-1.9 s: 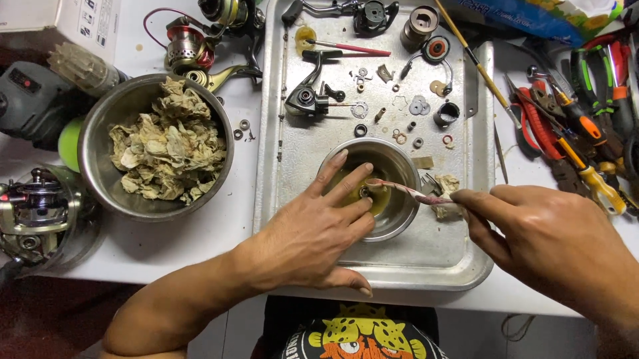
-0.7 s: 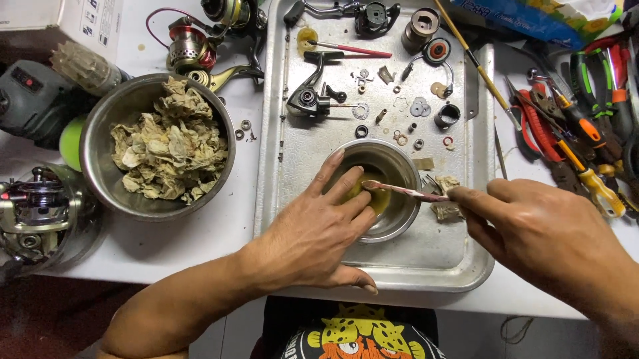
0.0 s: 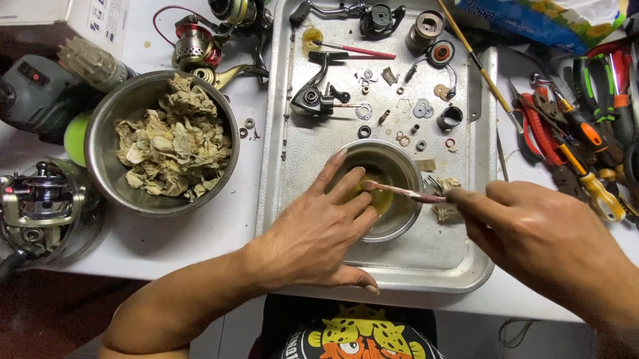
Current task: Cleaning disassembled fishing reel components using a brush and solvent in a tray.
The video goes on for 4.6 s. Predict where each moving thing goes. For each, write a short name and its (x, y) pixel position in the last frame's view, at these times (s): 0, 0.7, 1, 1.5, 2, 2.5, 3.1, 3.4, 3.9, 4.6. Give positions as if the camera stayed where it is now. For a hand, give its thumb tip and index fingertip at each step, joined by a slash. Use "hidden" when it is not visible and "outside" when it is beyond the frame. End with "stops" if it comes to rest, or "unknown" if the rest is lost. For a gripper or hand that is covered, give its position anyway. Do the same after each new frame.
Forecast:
pink and white toothbrush: (422, 197) (420, 194) (429, 198) (420, 199) (420, 195) (417, 191) (428, 186) (453, 178) (311, 146) (209, 165)
small metal ball bearing: hidden (360, 183) (364, 198) hidden hidden hidden (364, 183) (362, 185) hidden hidden
left hand: (379, 294)/(381, 202) (371, 285)/(361, 206) (371, 283)/(354, 208) (373, 294)/(367, 209) (374, 290)/(364, 212) (374, 290)/(363, 210) (375, 293)/(366, 215) (372, 296)/(379, 213) (371, 295)/(380, 234) (353, 239)/(361, 187)
right hand: (466, 224)/(448, 194) (466, 221)/(449, 189) (477, 220)/(464, 196) (462, 223)/(449, 198) (465, 217)/(450, 192) (459, 217)/(447, 190) (484, 206)/(463, 185) (516, 195)/(492, 180) (365, 170)/(354, 136) (349, 125)/(366, 113)

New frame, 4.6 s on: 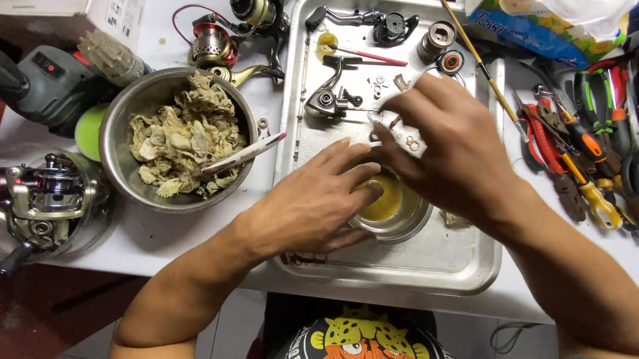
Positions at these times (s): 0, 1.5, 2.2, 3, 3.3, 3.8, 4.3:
crumpled stained tissue: (454, 217) hidden (463, 205) (411, 183) (404, 180) (425, 181) (409, 192)
left hand: (369, 239)/(380, 188) (397, 189)/(401, 165) (393, 201)/(384, 179) (396, 190)/(404, 167) (392, 191)/(398, 166) (402, 201)/(404, 179) (405, 195)/(400, 160)
right hand: (373, 126)/(390, 116) (404, 190)/(390, 190) (460, 209)/(469, 189) (419, 186)/(397, 169) (398, 195)/(385, 175) (424, 183)/(412, 179) (410, 194)/(392, 184)

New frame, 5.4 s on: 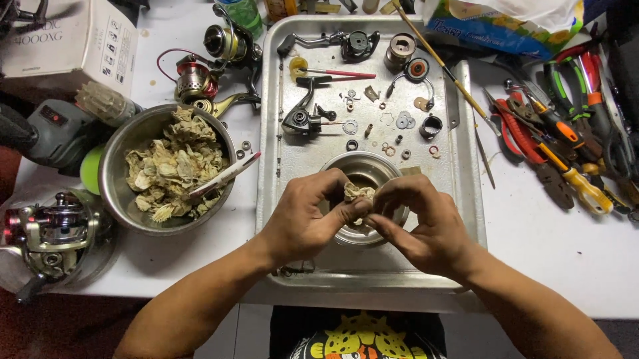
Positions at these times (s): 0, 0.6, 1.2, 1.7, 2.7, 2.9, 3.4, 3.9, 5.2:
crumpled stained tissue: (358, 199) (363, 218) (362, 217) (362, 218) (371, 215) (370, 216) (363, 211) (370, 213) (366, 202)
left hand: (364, 205)/(354, 206) (372, 219)/(363, 226) (374, 213)/(366, 230) (372, 220)/(358, 230) (366, 218)/(369, 194) (371, 220)/(376, 197) (370, 212)/(377, 197) (372, 220)/(373, 213) (371, 204)/(371, 202)
right hand: (374, 215)/(379, 193) (394, 275)/(382, 265) (385, 256)/(363, 249) (386, 223)/(377, 206) (382, 205)/(379, 210) (380, 210)/(381, 218) (381, 210)/(373, 204) (374, 209)/(369, 203) (382, 203)/(378, 197)

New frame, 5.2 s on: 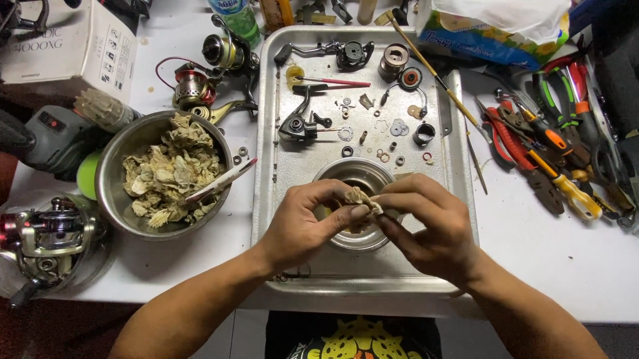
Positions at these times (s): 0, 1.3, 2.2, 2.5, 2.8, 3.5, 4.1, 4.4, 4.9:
crumpled stained tissue: (361, 206) (379, 214) (378, 224) (380, 218) (381, 218) (382, 211) (413, 219) (403, 215) (410, 232)
left hand: (367, 208)/(367, 206) (369, 219)/(371, 201) (367, 218)/(369, 202) (376, 237)/(370, 208) (370, 222)/(369, 198) (368, 218)/(367, 204) (367, 222)/(367, 200) (371, 226)/(369, 205) (373, 224)/(372, 206)
right hand: (377, 207)/(374, 201) (388, 210)/(375, 203) (386, 221)/(384, 209) (384, 224)/(382, 211) (387, 222)/(385, 205) (389, 221)/(396, 210) (390, 219)/(390, 206) (381, 217)/(378, 206) (380, 211)/(376, 214)

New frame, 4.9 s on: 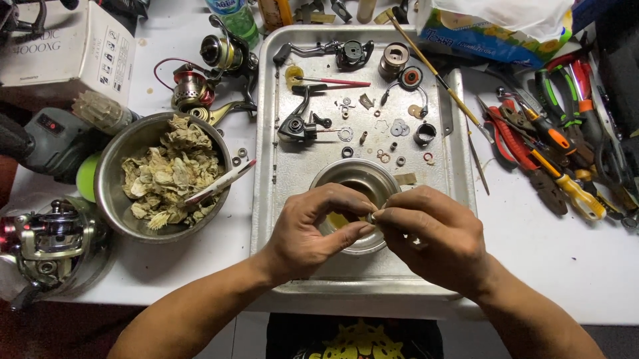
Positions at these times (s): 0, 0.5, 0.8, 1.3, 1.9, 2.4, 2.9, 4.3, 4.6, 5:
small metal ball bearing: (370, 217) hidden hidden hidden hidden (371, 220) hidden (346, 199) stops
crumpled stained tissue: (409, 235) (392, 221) (392, 225) (394, 226) (391, 230) (381, 219) (394, 231) (474, 225) (485, 188) (465, 209)
left hand: (372, 227)/(371, 209) (372, 229)/(369, 211) (366, 220)/(365, 204) (370, 227)/(369, 209) (373, 227)/(374, 215) (373, 227)/(372, 211) (367, 227)/(368, 212) (337, 205)/(350, 185) (332, 201)/(350, 177) (332, 203)/(348, 186)
right hand: (380, 214)/(375, 217) (378, 217)/(380, 206) (376, 219)/(371, 211) (380, 218)/(375, 215) (386, 215)/(383, 196) (380, 216)/(374, 220) (381, 227)/(384, 210) (440, 211)/(439, 209) (462, 190)/(458, 146) (475, 187)/(435, 169)

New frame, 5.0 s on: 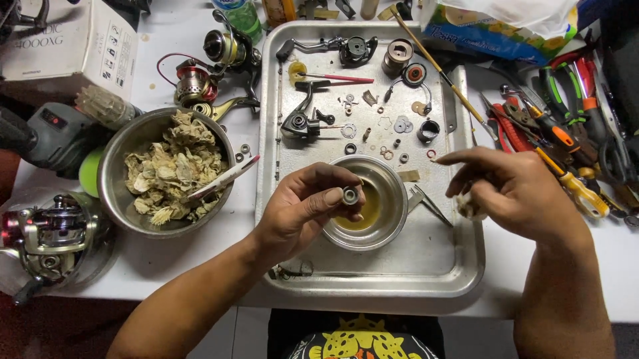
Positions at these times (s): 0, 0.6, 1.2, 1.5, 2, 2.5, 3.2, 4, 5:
small metal ball bearing: (350, 195) (397, 177) (434, 163) (449, 157) (436, 176) stops
crumpled stained tissue: (469, 205) (448, 249) stops
left hand: (337, 197)/(354, 181) (360, 220)/(363, 205) (379, 253)/(387, 194) (341, 192)/(344, 194) (316, 165)/(319, 147) (317, 164)/(319, 168) (312, 164)/(312, 155) (316, 162)/(307, 155) (337, 172)/(340, 141)
right hand: (480, 183)/(439, 165) (436, 237)/(418, 212) (386, 246)/(387, 233) (440, 172)/(454, 156) (447, 160)/(452, 155) (436, 164)/(449, 156) (295, 134)/(282, 124) (321, 87)/(309, 70) (441, 139)/(440, 127)

